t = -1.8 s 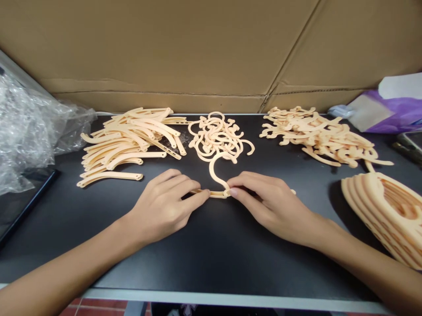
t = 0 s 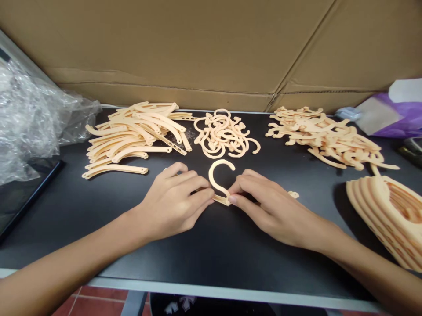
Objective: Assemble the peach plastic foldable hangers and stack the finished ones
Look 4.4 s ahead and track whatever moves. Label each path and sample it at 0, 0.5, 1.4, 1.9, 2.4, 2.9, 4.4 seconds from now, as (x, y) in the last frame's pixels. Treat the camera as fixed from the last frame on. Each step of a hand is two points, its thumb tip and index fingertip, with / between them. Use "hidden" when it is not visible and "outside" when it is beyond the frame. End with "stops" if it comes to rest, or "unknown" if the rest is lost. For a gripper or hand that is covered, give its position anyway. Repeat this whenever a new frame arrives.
peach slotted hanger arm: (215, 197) (217, 201) (217, 203) (220, 208) (221, 208) (221, 210) (215, 202)
left hand: (213, 195)/(212, 197) (217, 200)/(209, 202) (215, 201)/(207, 204) (216, 205)/(208, 208) (209, 204)/(206, 210) (211, 204)/(207, 210) (212, 197)/(203, 204)
right hand: (233, 195)/(234, 206) (232, 191)/(235, 202) (231, 194)/(235, 206) (231, 199)/(234, 212) (228, 198)/(235, 212) (232, 201)/(236, 214) (239, 205)/(222, 200)

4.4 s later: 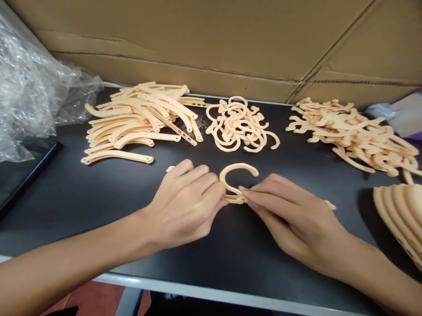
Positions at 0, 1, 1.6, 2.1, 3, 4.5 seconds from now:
peach hanger body with hook: (240, 192) (271, 164) (256, 172) (244, 180) (237, 178) (240, 171)
peach slotted hanger arm: (228, 199) (234, 178) (226, 194) (216, 200) (212, 196) (202, 188)
left hand: (225, 194)/(214, 201) (217, 187)/(229, 178) (224, 196)/(216, 198) (223, 198)/(211, 201) (219, 194)/(210, 197) (207, 300)/(202, 226)
right hand: (255, 205)/(237, 198) (270, 172)/(261, 167) (260, 182)/(255, 174) (255, 193)/(247, 183) (259, 193)/(252, 196) (261, 287)/(283, 232)

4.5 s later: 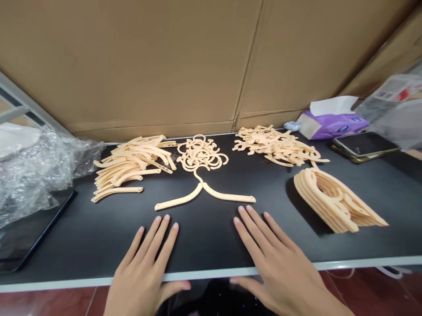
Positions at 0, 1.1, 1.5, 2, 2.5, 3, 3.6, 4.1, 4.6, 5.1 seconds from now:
peach hanger body with hook: (203, 184) (203, 184) (203, 184) (203, 184) (203, 184) (203, 184) (201, 184) (174, 192) (169, 194) (174, 194)
peach slotted hanger arm: (178, 201) (178, 201) (178, 201) (178, 201) (178, 201) (178, 201) (175, 202) (150, 189) (145, 197) (148, 195)
peach notched hanger extension: hidden hidden hidden hidden (241, 145) (241, 167) (238, 162) (222, 177) (226, 188) (230, 196)
left hand: (190, 286)/(178, 226) (174, 263)/(177, 227) (175, 262)/(176, 227) (174, 263)/(176, 227) (174, 262)/(177, 226) (175, 256)/(180, 227) (238, 199)/(233, 198) (206, 201)/(209, 204) (204, 200)/(209, 199) (204, 201)/(211, 200)
right hand: (232, 270)/(234, 220) (238, 273)/(238, 224) (281, 156)/(278, 153) (264, 144)/(266, 147) (254, 122)/(249, 125) (232, 147)/(226, 150) (229, 153)/(229, 159) (220, 176)/(225, 188) (223, 189)/(230, 199) (225, 193)/(236, 203)

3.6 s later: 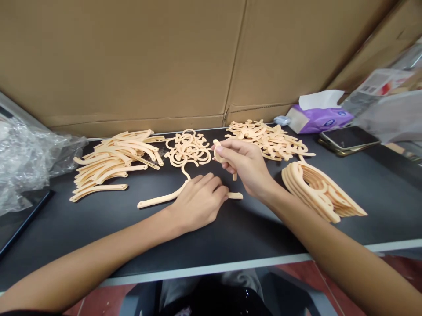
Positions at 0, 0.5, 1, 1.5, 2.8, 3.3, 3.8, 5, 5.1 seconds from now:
peach hanger body with hook: (189, 181) (161, 190) (155, 192) (161, 192) (157, 193) (158, 193) (157, 194) (154, 195) (154, 195)
peach slotted hanger arm: (163, 199) (135, 187) (129, 196) (132, 193) (130, 196) (130, 196) (130, 197) (126, 208) (126, 207)
peach notched hanger extension: (224, 156) (209, 172) (213, 184) (218, 192) (217, 192) (217, 194) (217, 194) (209, 191) (209, 191)
left hand: (226, 194)/(221, 194) (193, 198)/(197, 201) (192, 196)/(196, 196) (191, 198)/(198, 196) (191, 198)/(197, 200) (190, 198)/(197, 200) (190, 197)/(198, 199) stops
right hand: (214, 147)/(215, 154) (206, 172)/(212, 183) (210, 185)/(217, 195) (213, 189)/(224, 199) (213, 191)/(222, 199) (213, 192)/(225, 199) (214, 191)/(224, 200) (219, 190)/(222, 200) (220, 191)/(222, 201)

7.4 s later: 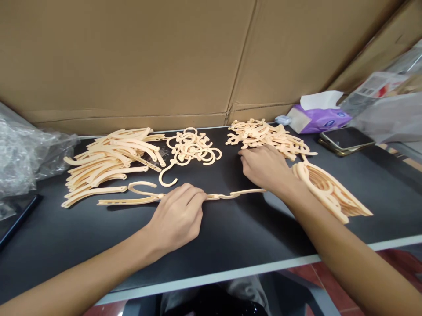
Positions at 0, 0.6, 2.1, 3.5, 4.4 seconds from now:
peach hanger body with hook: (161, 197) (162, 196) (169, 197) (188, 203) (186, 203)
peach slotted hanger arm: (129, 202) (131, 200) (137, 201) (131, 221) (133, 219)
peach notched hanger extension: (243, 192) (245, 194) (250, 195) (233, 180) hidden
peach notched hanger extension: hidden hidden (229, 155) (204, 179) (205, 179)
left hand: (197, 202)/(207, 201) (200, 203)/(209, 201) (196, 206)/(215, 201) (201, 199)/(199, 174) (201, 195)/(208, 177)
right hand: (247, 157)/(244, 157) (246, 156)/(238, 154) (233, 157)/(234, 159) (208, 184)/(216, 187) (208, 187)/(206, 190)

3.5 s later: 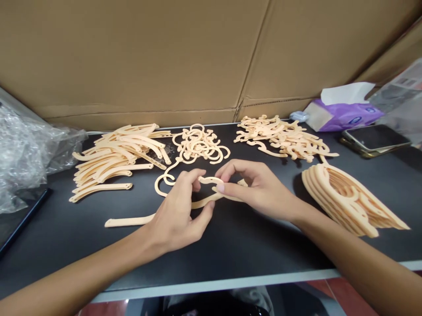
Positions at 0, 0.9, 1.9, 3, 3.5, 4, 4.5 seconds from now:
peach hanger body with hook: (193, 205) (191, 205) (211, 194) (214, 163) (217, 163) (219, 166) (220, 167)
peach slotted hanger arm: (134, 221) (135, 220) (143, 218) (186, 185) (189, 178) (197, 181) (193, 183)
peach notched hanger extension: (243, 183) hidden (258, 167) (279, 160) (280, 161) (290, 161) (280, 159)
peach notched hanger extension: (210, 180) (211, 179) (227, 207) (231, 226) (230, 223) (190, 175) (162, 191)
left hand: (207, 201)/(205, 174) (207, 196)/(215, 177) (212, 209)/(220, 208) (219, 226)/(224, 229) (220, 224)/(224, 226) (188, 183)/(190, 184) (165, 193)/(168, 193)
right hand: (215, 186)/(224, 189) (215, 189)/(212, 191) (219, 193)/(216, 196) (221, 170)/(217, 166) (223, 171)/(211, 164) (211, 177)/(213, 164) (215, 175)/(217, 168)

